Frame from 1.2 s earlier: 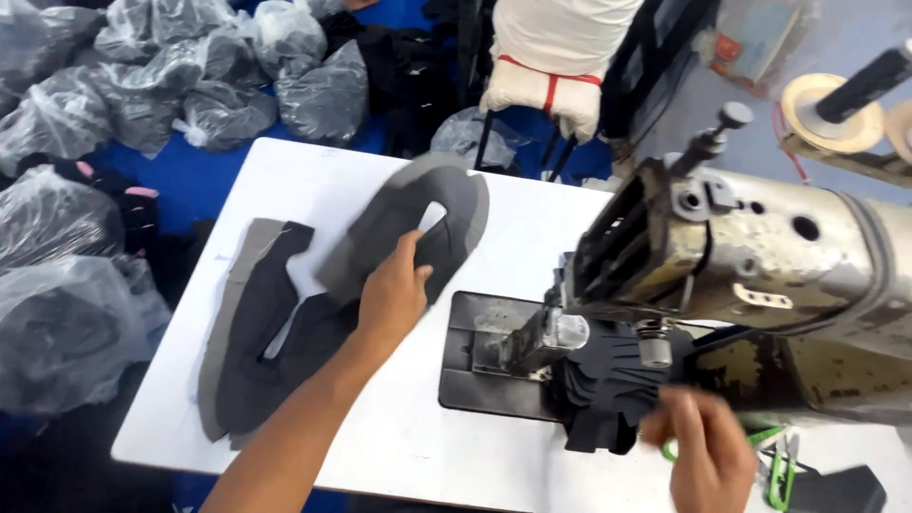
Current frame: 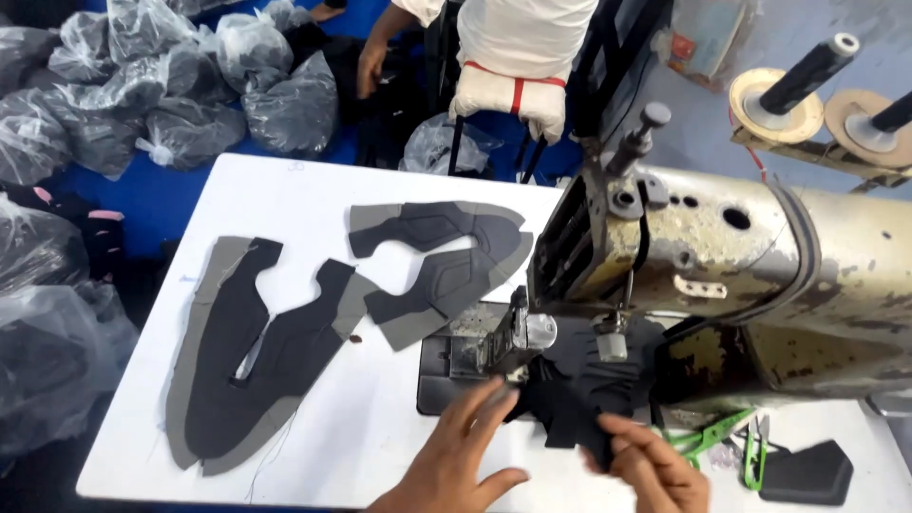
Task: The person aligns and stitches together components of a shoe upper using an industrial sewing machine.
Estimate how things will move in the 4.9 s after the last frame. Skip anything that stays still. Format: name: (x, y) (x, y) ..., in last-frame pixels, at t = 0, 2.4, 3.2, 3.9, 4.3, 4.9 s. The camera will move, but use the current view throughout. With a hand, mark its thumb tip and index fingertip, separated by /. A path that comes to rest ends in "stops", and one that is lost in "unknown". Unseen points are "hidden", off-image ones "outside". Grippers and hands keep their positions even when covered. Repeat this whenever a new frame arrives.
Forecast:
black and grey shoe upper: (256, 363) (412, 389) (524, 424) (518, 440) (504, 455) (498, 447)
small black fabric piece: (570, 413) hidden hidden (547, 440) (450, 397) (431, 405)
left hand: (515, 461)/(510, 402) (344, 408)/(362, 405) (461, 470)/(469, 451) (464, 449)/(472, 427) (439, 440)/(461, 425) (434, 441)/(454, 417)
right hand: (637, 445)/(624, 423) (508, 412)/(473, 426) (605, 505)/(614, 479) (568, 446)/(594, 386) (470, 415)/(475, 362) (450, 414)/(444, 380)

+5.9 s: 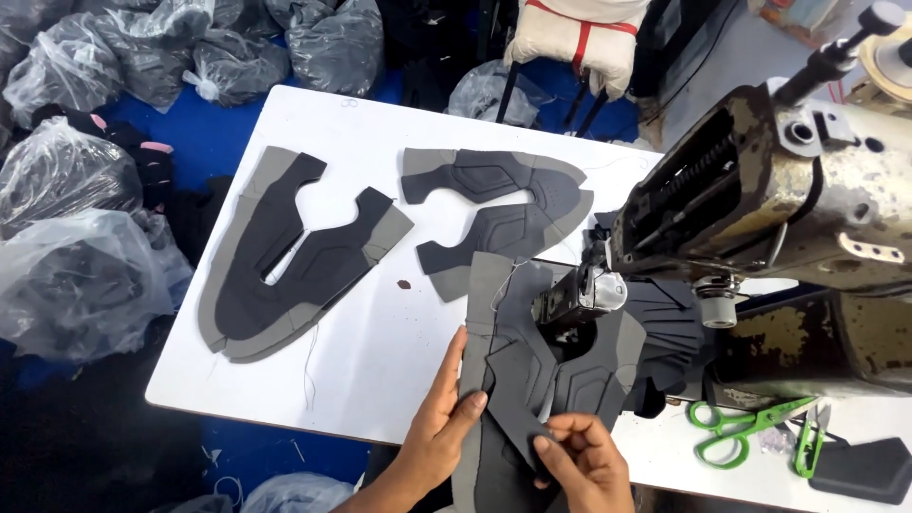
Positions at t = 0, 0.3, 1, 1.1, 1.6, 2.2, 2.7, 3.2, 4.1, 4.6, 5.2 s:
black and grey shoe upper: (549, 392) (546, 391) (523, 388) (523, 388) (521, 391) (523, 397) (534, 397) (533, 395) (546, 401) (546, 401) (518, 394)
small black fabric piece: (516, 402) (508, 408) (660, 417) (650, 415) (657, 369) (904, 486) (855, 428) stops
small black fabric piece: hidden hidden hidden hidden hidden hidden hidden hidden (516, 401) (506, 397) (474, 393)
left hand: (480, 395)/(461, 334) (478, 390)/(463, 332) (458, 371)/(477, 365) (459, 373)/(476, 368) (457, 376)/(473, 370) (459, 377)/(474, 371) (470, 384)/(485, 380) (468, 383)/(483, 380) (481, 403)/(495, 384) (488, 395)/(488, 407) (459, 377)/(454, 393)
right hand: (544, 442)/(549, 426) (527, 457)/(527, 426) (664, 421)/(672, 401) (667, 405)/(670, 379) (684, 377)/(702, 348) (876, 486)/(893, 471) (742, 373)/(737, 357) (720, 251)/(715, 244) (527, 444)/(533, 419) (505, 442)/(507, 417) (628, 390)/(627, 377)

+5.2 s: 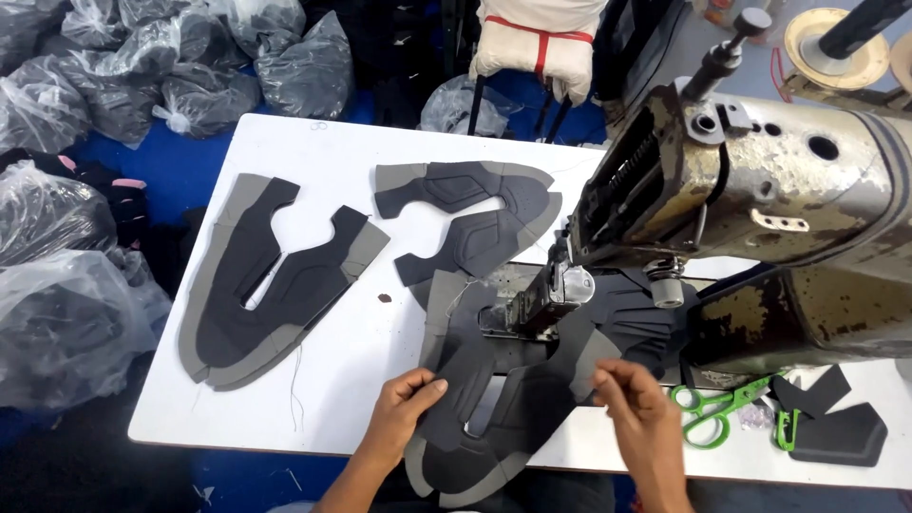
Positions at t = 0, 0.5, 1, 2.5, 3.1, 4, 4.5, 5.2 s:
black and grey shoe upper: (499, 392) (504, 390) (507, 387) (536, 392) (535, 393) (532, 393) (532, 398) (552, 391)
small black fabric piece: (456, 395) (462, 390) (467, 388) (494, 368) (495, 384) (486, 381) (481, 383) (477, 373)
left hand: (441, 381)/(437, 397) (453, 396)/(451, 406) (449, 386)/(449, 378) (482, 380)/(480, 374) (484, 388)/(477, 389) (486, 397)/(456, 353) (501, 426)/(498, 391) (512, 422)/(499, 394)
right hand: (600, 377)/(600, 365) (459, 427)/(485, 377) (469, 428)/(467, 412) (562, 417)/(549, 388) (535, 444)/(532, 409) (534, 437)/(535, 410) (613, 441)/(615, 426) (605, 438)/(617, 398)

